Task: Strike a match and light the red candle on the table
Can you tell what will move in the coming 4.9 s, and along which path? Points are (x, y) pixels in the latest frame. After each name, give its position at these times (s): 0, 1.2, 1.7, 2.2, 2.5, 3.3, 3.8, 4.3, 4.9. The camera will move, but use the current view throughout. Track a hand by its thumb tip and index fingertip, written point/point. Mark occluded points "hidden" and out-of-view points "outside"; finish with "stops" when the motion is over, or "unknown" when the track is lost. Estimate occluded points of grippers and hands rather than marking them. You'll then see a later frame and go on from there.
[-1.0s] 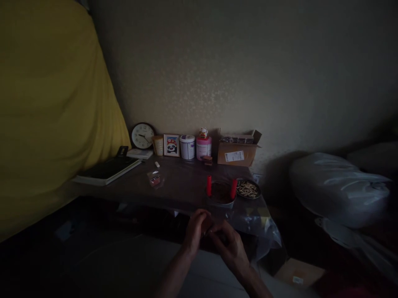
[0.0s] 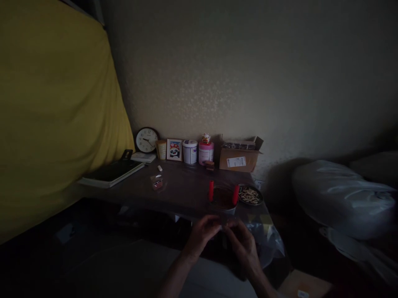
small matchbox: (218, 225) (221, 225) (220, 224) (219, 222) (217, 221) (213, 214) (215, 216) stops
wooden matchstick: (224, 228) (234, 220) (234, 220) (233, 220) (233, 221) (225, 212) hidden hidden hidden
left hand: (220, 225)/(220, 219) (217, 226)/(220, 221) (217, 224)/(219, 219) (215, 221)/(217, 217) (214, 219)/(217, 217) (211, 214)/(213, 213) (213, 216)/(215, 213) stops
right hand: (226, 227)/(227, 227) (238, 222)/(237, 221) (239, 222)/(237, 222) (238, 222)/(237, 223) (238, 221)/(238, 223) (229, 217)/(227, 212) (224, 223)/(221, 215) stops

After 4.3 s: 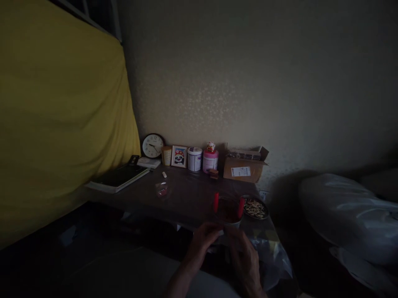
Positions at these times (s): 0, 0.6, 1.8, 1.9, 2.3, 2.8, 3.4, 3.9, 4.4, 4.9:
right hand: (231, 240)/(226, 232) (231, 239)/(227, 232) (243, 231)/(240, 229) (238, 233)/(235, 231) (233, 236)/(228, 230) (232, 237)/(228, 230) (233, 237)/(228, 231) (233, 238)/(228, 230) (234, 239)/(228, 232) (238, 242)/(233, 234)

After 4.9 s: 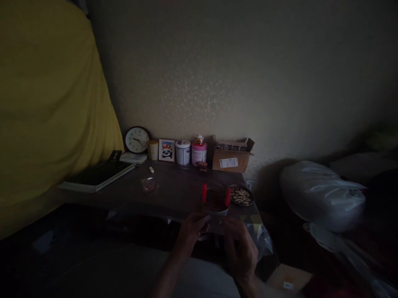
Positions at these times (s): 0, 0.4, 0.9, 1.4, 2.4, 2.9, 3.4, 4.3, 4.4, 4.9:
small matchbox: (206, 219) (205, 215) (197, 210) (195, 209) (192, 209) (192, 208) (193, 207) (189, 206) stops
wooden matchstick: hidden (224, 212) (230, 211) (228, 211) (224, 212) (221, 213) (219, 212) (213, 198) (212, 197) (212, 190)
left hand: (206, 218)/(207, 219) (202, 218)/(205, 214) (193, 211)/(196, 207) (192, 211)/(194, 208) (190, 210)/(192, 207) (190, 210)/(193, 207) (189, 209)/(192, 206) (187, 208)/(190, 205) stops
right hand: (224, 227)/(219, 221) (231, 217)/(228, 213) (236, 215)/(233, 214) (233, 217)/(231, 215) (228, 217)/(226, 215) (226, 219)/(225, 217) (224, 219)/(223, 216) (219, 202)/(218, 201) (219, 200)/(218, 199) (218, 192)/(217, 193)

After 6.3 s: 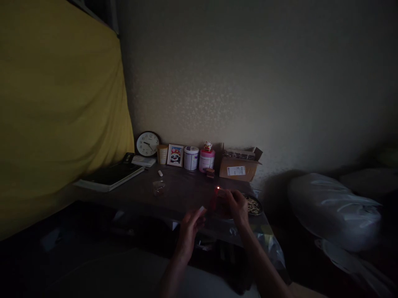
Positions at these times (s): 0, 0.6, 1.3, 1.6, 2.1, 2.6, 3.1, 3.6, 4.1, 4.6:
small matchbox: (201, 209) (202, 210) (203, 210) (203, 210) (202, 210) (203, 212) (209, 215) (212, 219) (221, 232) (224, 237)
wooden matchstick: (221, 190) (220, 190) (220, 190) (220, 190) (220, 190) (238, 202) (260, 209) (256, 200) hidden hidden
left hand: (199, 211)/(203, 209) (199, 211)/(203, 209) (200, 211)/(203, 210) (200, 211)/(204, 210) (200, 211)/(203, 209) (201, 212)/(204, 212) (205, 215)/(207, 216) (210, 217)/(210, 219) (221, 230)/(219, 229) (224, 239)/(224, 234)
right hand: (227, 191)/(225, 193) (225, 191)/(223, 192) (225, 191)/(223, 193) (225, 191)/(223, 193) (225, 191)/(224, 192) (244, 204)/(241, 209) (264, 213)/(262, 212) (258, 203)/(257, 202) (228, 236)/(222, 231) (227, 242)/(224, 235)

